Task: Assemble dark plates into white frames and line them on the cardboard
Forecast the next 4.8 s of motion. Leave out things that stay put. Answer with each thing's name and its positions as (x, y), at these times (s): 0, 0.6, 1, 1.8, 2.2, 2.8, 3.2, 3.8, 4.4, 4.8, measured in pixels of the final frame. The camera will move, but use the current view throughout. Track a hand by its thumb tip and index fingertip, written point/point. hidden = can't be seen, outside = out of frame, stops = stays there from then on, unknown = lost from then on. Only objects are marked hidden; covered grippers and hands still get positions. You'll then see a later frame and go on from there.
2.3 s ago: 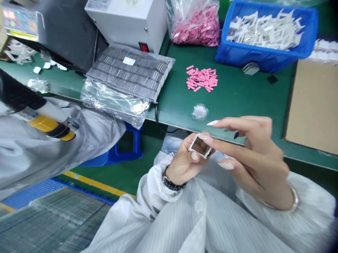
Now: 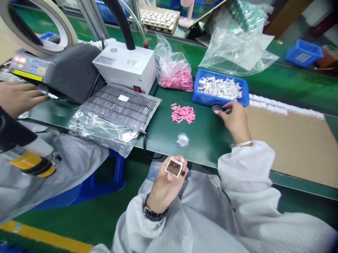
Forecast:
white plastic frame with dark window: (174, 167) (174, 167) (187, 181) (181, 176) (176, 171) (162, 167) (170, 167) (178, 169) (182, 166) (185, 174)
white square backing plate: (217, 110) (220, 113) (200, 171) (192, 164) (187, 160) (174, 156) (182, 157) (199, 157) (198, 167) (189, 171)
clear protective film piece: hidden hidden hidden hidden (193, 157) (181, 141) (182, 134) stops
left hand: (171, 173)/(175, 162) (171, 172)/(176, 162) (182, 186)/(190, 177) (174, 180)/(183, 168) (171, 175)/(180, 164) (154, 169)/(165, 158) (164, 169)/(175, 158) (174, 174)/(181, 162) (171, 164)/(186, 157) (174, 161)/(195, 169)
right hand: (218, 111)/(222, 109) (218, 114)/(224, 115) (202, 166)/(196, 167) (192, 165)/(191, 165) (193, 167)/(193, 172) (182, 136)/(182, 136) (185, 165)/(179, 150) (198, 163)/(189, 157) (197, 176)/(195, 162) (189, 182)/(184, 166)

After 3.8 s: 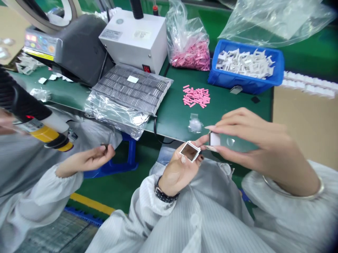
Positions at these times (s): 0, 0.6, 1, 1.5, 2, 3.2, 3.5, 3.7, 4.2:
white plastic frame with dark window: (190, 152) (194, 149) (197, 157) (198, 151) (196, 151) (187, 147) (186, 146) (189, 148) (192, 146)
white square backing plate: (215, 139) (214, 150) (202, 154) (198, 148) (196, 148) (186, 145) (186, 144) (189, 146) (191, 144)
small pink strip: hidden hidden hidden hidden hidden (204, 102) (199, 146) (199, 148) (195, 150)
left hand: (185, 156)/(193, 146) (183, 146)/(199, 140) (186, 143)/(208, 153) (184, 134)/(201, 145) (187, 135)/(201, 146) (174, 133)/(186, 145) (172, 132)/(189, 143) (177, 134)/(194, 144) (181, 133)/(200, 142)
right hand: (213, 146)/(203, 139) (211, 159)/(212, 142) (202, 164)/(197, 148) (198, 159)/(193, 144) (193, 152)/(189, 144) (204, 102)/(208, 104) (209, 146)/(202, 153) (211, 147)/(202, 156) (213, 154)/(198, 155)

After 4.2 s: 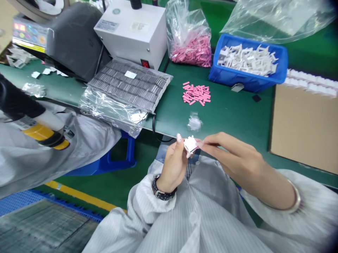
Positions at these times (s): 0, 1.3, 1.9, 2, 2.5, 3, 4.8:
white plastic frame with dark window: (191, 145) (186, 146) (190, 148) (192, 149) (205, 158) (210, 165) hidden
white square backing plate: (190, 143) (185, 144) (189, 147) (191, 148) (205, 157) (210, 165) hidden
small pink strip: (194, 149) (189, 150) (194, 152) (196, 154) (213, 157) (218, 165) hidden
left hand: (180, 132)/(199, 141) (172, 133)/(192, 142) (175, 137)/(196, 144) (177, 139)/(197, 143) (199, 167)/(207, 151) (198, 167)/(224, 157) (119, 166)/(123, 162)
right hand: (212, 153)/(197, 155) (211, 157)/(192, 145) (196, 164)/(199, 141) (189, 166)/(195, 141) (207, 167)/(237, 151) (206, 174)/(243, 148) (30, 74)/(30, 79)

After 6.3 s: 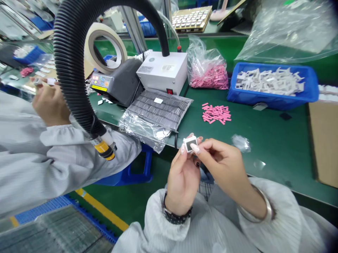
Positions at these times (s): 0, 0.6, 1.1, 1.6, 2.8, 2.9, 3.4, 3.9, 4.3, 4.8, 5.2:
white plastic frame with dark window: (191, 145) (193, 145) (194, 146) (198, 146) (278, 151) (309, 165) outside outside outside outside outside
left hand: (185, 146)/(190, 137) (187, 146)/(193, 137) (188, 147)/(193, 140) (192, 147)/(200, 142) (284, 145)/(271, 143) (319, 161)/(287, 150) outside outside outside (300, 157)/(293, 157) (301, 159)/(298, 161)
right hand: (193, 149)/(195, 158) (195, 149)/(199, 159) (194, 148)/(200, 160) (192, 148)/(194, 146) (290, 152)/(286, 144) (329, 167)/(325, 164) outside outside outside outside outside

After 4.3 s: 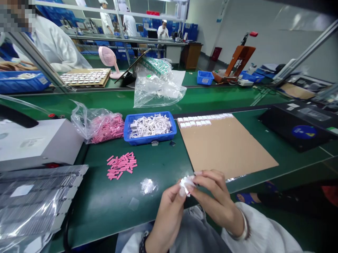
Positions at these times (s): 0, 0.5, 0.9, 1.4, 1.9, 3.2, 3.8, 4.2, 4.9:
white plastic frame with dark window: (187, 186) (216, 121) (215, 121) (214, 124) stops
dark square plate: (172, 143) (172, 143) (172, 143) (172, 143) (173, 147) (102, 213) (71, 232) (81, 228) outside
left hand: (187, 189)/(195, 182) (179, 190)/(182, 186) (181, 192)/(184, 189) (180, 192)/(188, 190) (176, 192)/(182, 184) (84, 209)/(101, 203) (52, 230)/(71, 220) (63, 225)/(81, 216) outside/(125, 240)
right hand: (197, 191)/(188, 189) (217, 121)/(216, 122) (211, 125)/(212, 122) (202, 129)/(198, 129) (165, 147)/(172, 148) (138, 211)/(139, 205) (154, 197)/(149, 196) (150, 211)/(148, 196) outside

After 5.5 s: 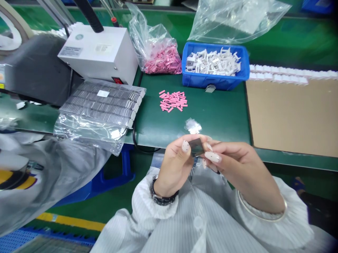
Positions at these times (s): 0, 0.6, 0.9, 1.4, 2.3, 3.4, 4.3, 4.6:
dark square plate: (196, 147) (196, 147) (196, 147) (196, 145) (201, 147) (199, 154) stops
left hand: (187, 141)/(205, 140) (186, 140)/(210, 146) (187, 140)/(211, 146) (188, 138)/(208, 140) (207, 160)/(205, 142) (211, 172)/(197, 149) (210, 167)/(196, 150) (208, 165)/(195, 148)
right hand: (205, 154)/(207, 166) (206, 155)/(207, 167) (205, 154)/(207, 166) (203, 153)/(205, 163) (203, 155)/(208, 159) (207, 162)/(207, 163) (206, 160)/(210, 164) (209, 161)/(211, 163)

